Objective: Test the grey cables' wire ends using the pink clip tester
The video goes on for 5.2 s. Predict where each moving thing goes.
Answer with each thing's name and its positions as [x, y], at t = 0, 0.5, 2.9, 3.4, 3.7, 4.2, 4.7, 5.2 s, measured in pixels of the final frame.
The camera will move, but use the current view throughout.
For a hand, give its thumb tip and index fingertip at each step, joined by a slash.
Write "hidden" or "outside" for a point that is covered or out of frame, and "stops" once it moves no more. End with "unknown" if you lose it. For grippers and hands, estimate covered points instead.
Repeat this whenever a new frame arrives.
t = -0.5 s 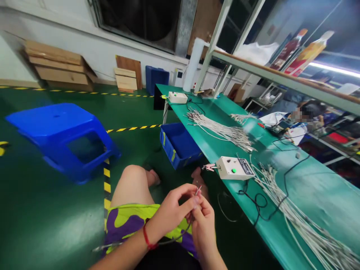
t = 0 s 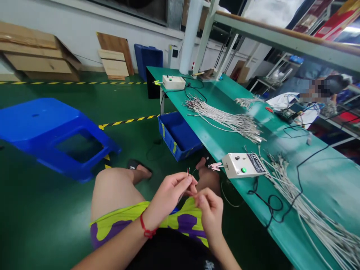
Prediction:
grey cable with stripped wire ends: [186, 187] [214, 182] [206, 174] [205, 175] [204, 173] [206, 176] [205, 173] [200, 170]
left hand: [196, 179]/[199, 187] [225, 171]/[224, 183] [212, 173]/[209, 174] [212, 174]/[209, 176] [210, 172]/[207, 175] [213, 175]/[211, 176] [211, 171]/[210, 174] [206, 167]/[204, 168]
right hand: [197, 195]/[197, 202] [229, 170]/[223, 168] unknown

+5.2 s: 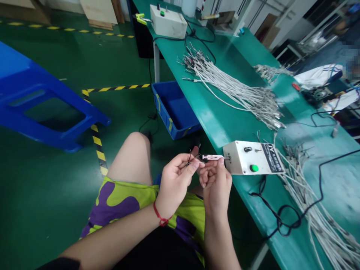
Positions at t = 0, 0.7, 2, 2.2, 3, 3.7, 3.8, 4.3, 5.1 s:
grey cable with stripped wire ends: [189, 163] [188, 154] [190, 156] [191, 155] [191, 155] [192, 165] [193, 167] [195, 172] [195, 172]
left hand: [198, 160]/[196, 161] [199, 154]/[197, 154] [203, 155]/[200, 157] [204, 155]/[200, 157] [201, 153]/[199, 158] [202, 162]/[199, 164] [203, 163]/[200, 166] [208, 173]/[206, 173] [206, 173]/[209, 171]
right hand: [222, 159]/[206, 165] [221, 158]/[214, 155] [219, 156]/[213, 153] [220, 157]/[213, 153] [242, 175]/[262, 168] [204, 174]/[204, 169] [205, 173]/[205, 169] [210, 170]/[209, 172] [209, 179]/[214, 173]

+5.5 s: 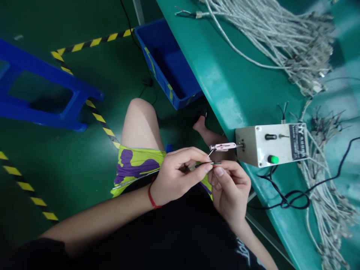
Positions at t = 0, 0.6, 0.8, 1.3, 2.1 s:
grey cable with stripped wire ends: [201, 164] [192, 158] [192, 157] [193, 154] [194, 149]
left hand: [211, 167]/[212, 167] [209, 160]/[213, 157] [209, 160]/[214, 156] [208, 155]/[212, 151] [206, 150]/[209, 146]
right hand: [216, 170]/[219, 167] [232, 148]/[216, 153] [232, 150]/[220, 145] [231, 150]/[224, 141] [230, 149]/[222, 139]

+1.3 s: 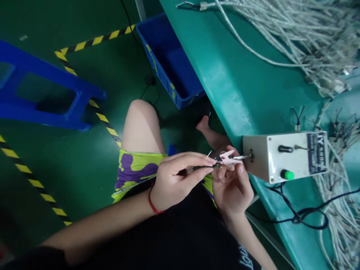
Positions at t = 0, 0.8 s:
left hand: [212, 170]/[216, 168] [210, 163]/[213, 160]

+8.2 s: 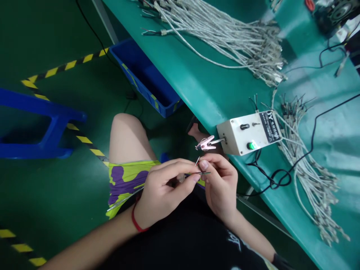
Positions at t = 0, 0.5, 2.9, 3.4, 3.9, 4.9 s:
grey cable with stripped wire ends: [190, 175] [186, 172] [187, 157] [185, 152] [182, 147] [179, 148]
right hand: [203, 164]/[204, 161] [202, 170]/[205, 167] [196, 157]/[192, 157] [205, 144]/[194, 160] [215, 142]/[195, 139] [215, 139]/[206, 136]

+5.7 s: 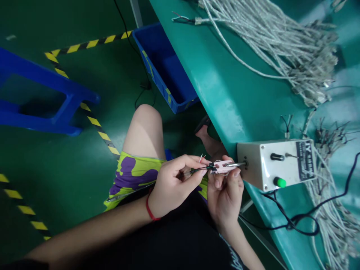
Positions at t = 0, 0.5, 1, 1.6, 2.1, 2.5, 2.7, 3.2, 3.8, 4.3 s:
grey cable with stripped wire ends: [193, 171] [193, 172] [193, 173] [193, 171] [189, 176] [190, 192] [192, 196] [193, 195] [189, 172] [189, 166]
left hand: [204, 170]/[204, 172] [205, 172]/[204, 173] [205, 172]/[204, 174] [204, 172]/[205, 173] [200, 178]/[199, 178] [202, 193]/[204, 195] [205, 197]/[207, 199] [204, 198]/[207, 198] [201, 174]/[200, 172] [200, 168]/[201, 166]
right hand: [235, 168]/[225, 158] [237, 169]/[225, 157] [238, 168]/[224, 155] [254, 186]/[287, 183] [246, 200]/[257, 195] [209, 194]/[211, 189] [210, 192]/[211, 192] [215, 199]/[215, 199] [234, 168]/[213, 177] [235, 168]/[223, 158]

